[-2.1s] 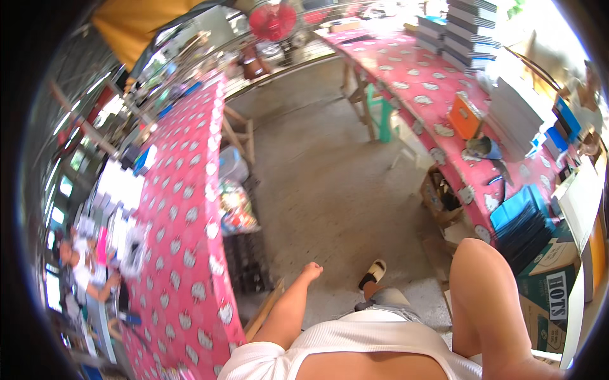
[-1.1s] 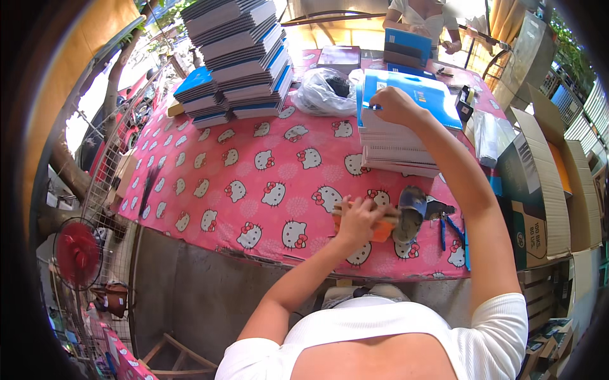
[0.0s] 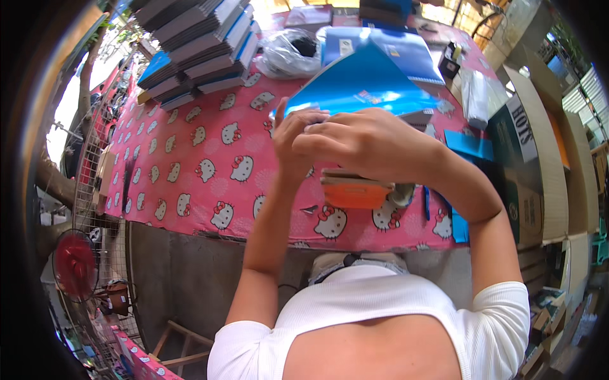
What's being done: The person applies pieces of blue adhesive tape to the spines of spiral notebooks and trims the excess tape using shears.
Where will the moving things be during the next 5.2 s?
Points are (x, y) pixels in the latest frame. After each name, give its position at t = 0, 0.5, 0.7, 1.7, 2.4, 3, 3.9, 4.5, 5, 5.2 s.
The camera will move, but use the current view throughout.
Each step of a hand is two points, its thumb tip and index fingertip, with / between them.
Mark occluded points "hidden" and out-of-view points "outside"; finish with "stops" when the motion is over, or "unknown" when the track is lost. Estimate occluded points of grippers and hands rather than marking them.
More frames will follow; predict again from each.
light blue notebook: (362, 90) (355, 223) (363, 220) (341, 172) (341, 171) (344, 172) (343, 173) (341, 181) (342, 172) (346, 172)
blue slipper: (402, 195) (402, 195) (402, 195) (413, 173) (416, 162) (416, 162) (416, 162) (416, 162) (469, 184) (464, 175)
black spiral coil: hidden hidden hidden hidden (461, 173) (438, 179) (429, 185) (426, 211) (428, 195) (431, 195)
left hand: (327, 131)/(321, 114) (319, 220)/(309, 208) (321, 201)/(315, 194) (399, 182)/(401, 174) (406, 175)/(400, 165) (408, 182)/(401, 172) (401, 184)/(402, 174) (391, 204)/(389, 196) (397, 190)/(391, 180) (397, 187)/(393, 174)
right hand: (334, 154)/(299, 139) (396, 228)/(401, 221) (411, 203)/(415, 198) (421, 169)/(420, 159) (453, 169)/(455, 160) (424, 185)/(427, 172) (425, 188)/(427, 175) (423, 201)/(420, 194) (438, 182)/(431, 156) (426, 183)/(427, 162)

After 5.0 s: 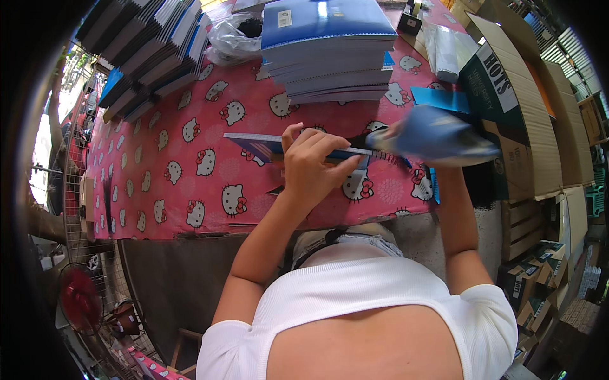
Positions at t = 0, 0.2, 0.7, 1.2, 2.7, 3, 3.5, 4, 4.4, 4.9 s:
light blue notebook: (297, 149) (300, 148) (316, 147) (320, 148) (328, 140) (322, 147) (283, 149) (287, 150) (268, 136) (223, 172)
blue slipper: (436, 138) (429, 129) (352, 117) (380, 104) (302, 115) (300, 122) stops
blue-handled cutting pliers: (402, 160) (402, 160) (402, 160) (402, 160) hidden hidden (365, 197) (353, 194) (377, 180) (395, 182)
black spiral coil: (392, 158) (395, 157) (383, 145) (372, 145) (325, 129) (318, 134) (330, 148) (334, 147) (270, 131) (191, 176)
left hand: (356, 157)/(345, 148) (355, 155)/(346, 141) (329, 149)/(316, 136) (313, 149)/(295, 137) (254, 140)/(243, 122) (249, 138)/(241, 133) (327, 191)/(314, 190) (325, 185)/(317, 184) (248, 159)/(235, 171) (203, 168)/(177, 174)
right hand: (402, 142)/(390, 114) (391, 145)/(388, 121) (370, 135)/(357, 109) (358, 132)/(343, 105) (337, 118)/(320, 95) (399, 154)/(410, 128) (366, 210)/(368, 180) (356, 209)/(356, 180) (376, 190)/(380, 172) (312, 41)/(303, 26)

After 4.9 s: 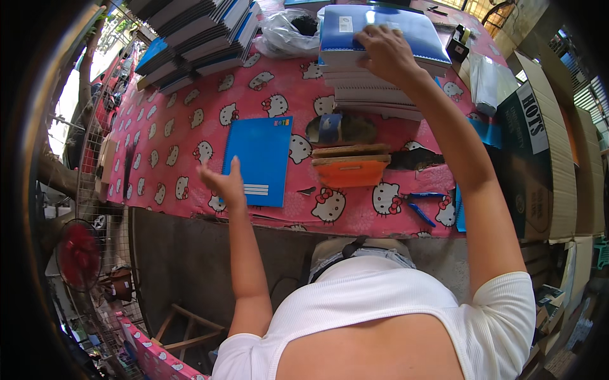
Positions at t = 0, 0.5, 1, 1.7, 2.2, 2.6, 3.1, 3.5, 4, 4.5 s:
dark blue notebook: (383, 34) (369, 25) (370, 24) (373, 142) (351, 152) (359, 149) (359, 153) (354, 172) (363, 160) (355, 156)
black spiral coil: hidden hidden hidden hidden hidden (465, 165) (443, 181) (429, 200) (430, 175) (428, 167)
left hand: (232, 158)/(205, 159) (354, 168)/(359, 145) (355, 174)/(360, 149) (317, 143)/(299, 132) (397, 178)/(397, 129) (409, 154)/(405, 142) (404, 170)/(403, 159) (392, 204)/(396, 194) (407, 175)/(401, 159) (400, 169)/(395, 157)
right hand: (362, 53)/(356, 36) (364, 48)/(356, 33) (363, 49)/(351, 32) (414, 158)/(427, 134) (384, 183)/(390, 163) (456, 159)/(461, 153) (434, 190)/(433, 149) (419, 203)/(414, 189) (424, 181)/(419, 166) (421, 167)/(424, 154)

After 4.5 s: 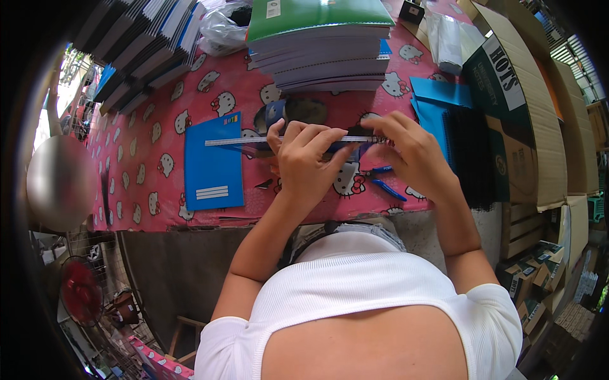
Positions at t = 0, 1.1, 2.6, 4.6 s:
dark blue notebook: (287, 143) (284, 153) (303, 142) (272, 151)
blue slipper: (289, 114) (299, 108) (345, 84) hidden
blue-handled cutting pliers: (382, 180) (382, 180) (382, 180) (359, 209)
black spiral coil: (381, 141) (381, 151) (363, 133) (322, 148)
left hand: (351, 147)/(342, 135) (348, 158)/(332, 145) (292, 138)/(272, 127) (318, 195)/(308, 187)
right hand: (373, 143)/(374, 127) (320, 117)/(317, 96) (337, 116)/(313, 93) (359, 216)/(358, 186)

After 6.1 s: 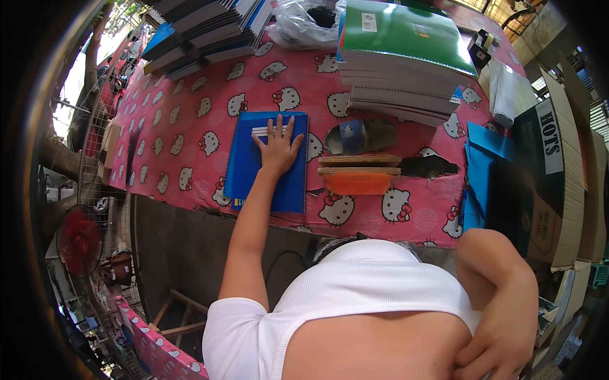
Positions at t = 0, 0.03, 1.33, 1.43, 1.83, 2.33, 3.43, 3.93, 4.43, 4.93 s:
dark blue notebook: (270, 163) (270, 164) (269, 156) (267, 156) (263, 152) stops
green notebook: (404, 36) (404, 36) (404, 36) (404, 36) (404, 36) (404, 36) (374, 135) (360, 153) (345, 151) (346, 164)
left hand: (300, 133)/(290, 115) (301, 136)/(291, 118) (240, 197)/(219, 175) (240, 196)/(220, 175) (283, 145)/(289, 115) (343, 148)/(368, 126) (326, 151)/(315, 140) (318, 150)/(291, 119) (419, 170)/(422, 147) (415, 185)/(416, 177)
right hand: outside (501, 379)/outside (310, 117)/(292, 108) (306, 115)/(291, 106) (342, 111)/(312, 113) (399, 162)/(384, 149) (437, 150)/(456, 115) (402, 176)/(404, 161) (494, 172)/(504, 171) (440, 192)/(441, 174)

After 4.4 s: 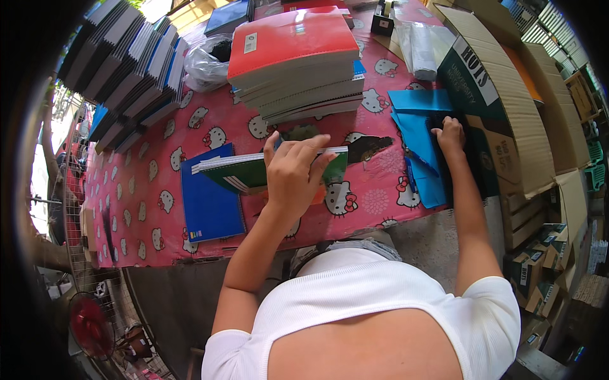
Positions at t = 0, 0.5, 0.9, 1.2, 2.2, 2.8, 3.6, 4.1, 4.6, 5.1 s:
green notebook: (268, 169) (271, 181) (273, 194) (272, 190) (275, 179) (285, 185) (291, 172) (295, 167) stops
blue slipper: (297, 136) (297, 136) (297, 136) (297, 136) (297, 136) (295, 141) (384, 99) (333, 125) (301, 133) (288, 106)
black spiral coil: hidden (368, 168) (368, 192) (369, 188) (353, 163) (370, 182) (366, 162) (360, 160) (343, 160) (312, 165)
left hand: (331, 161)/(325, 138) (331, 176)/(327, 169) (329, 209)/(331, 200) (331, 196)/(328, 181) (324, 177)/(317, 167) (323, 190)/(307, 169) (316, 175)/(303, 158) (293, 175)/(275, 167) (276, 181)/(257, 172) (254, 175)/(225, 165)
right hand: (434, 127)/(444, 123) (362, 172)/(352, 155) (362, 197)/(350, 186) (361, 192)/(350, 185) (341, 175)/(347, 160) (309, 145)/(302, 120) (352, 147)/(334, 115) (330, 152)/(307, 122) (314, 148)/(292, 125) (284, 148)/(259, 125)

